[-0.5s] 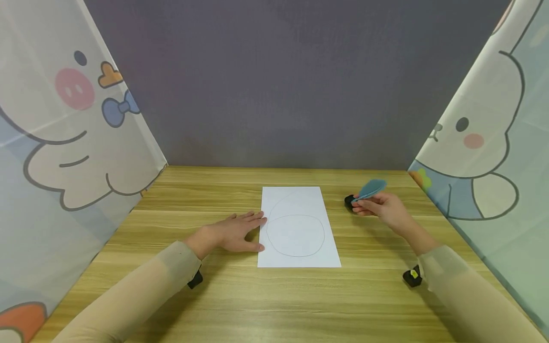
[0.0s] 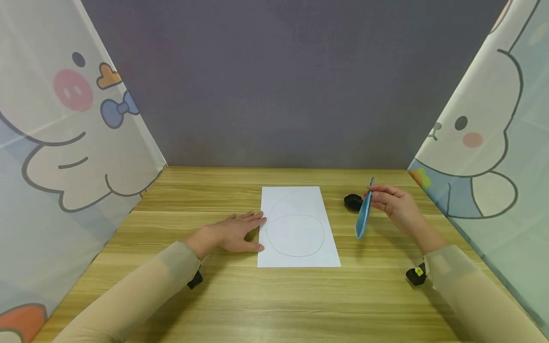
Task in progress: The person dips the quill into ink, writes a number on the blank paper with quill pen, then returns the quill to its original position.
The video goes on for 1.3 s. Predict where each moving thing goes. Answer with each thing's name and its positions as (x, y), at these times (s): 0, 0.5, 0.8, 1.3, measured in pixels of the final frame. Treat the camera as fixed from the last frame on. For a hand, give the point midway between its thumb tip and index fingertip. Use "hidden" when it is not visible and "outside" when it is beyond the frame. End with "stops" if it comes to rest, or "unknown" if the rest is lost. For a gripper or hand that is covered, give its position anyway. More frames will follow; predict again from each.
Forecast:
blue feather quill pen: (364, 213) (376, 218) (382, 219) hidden

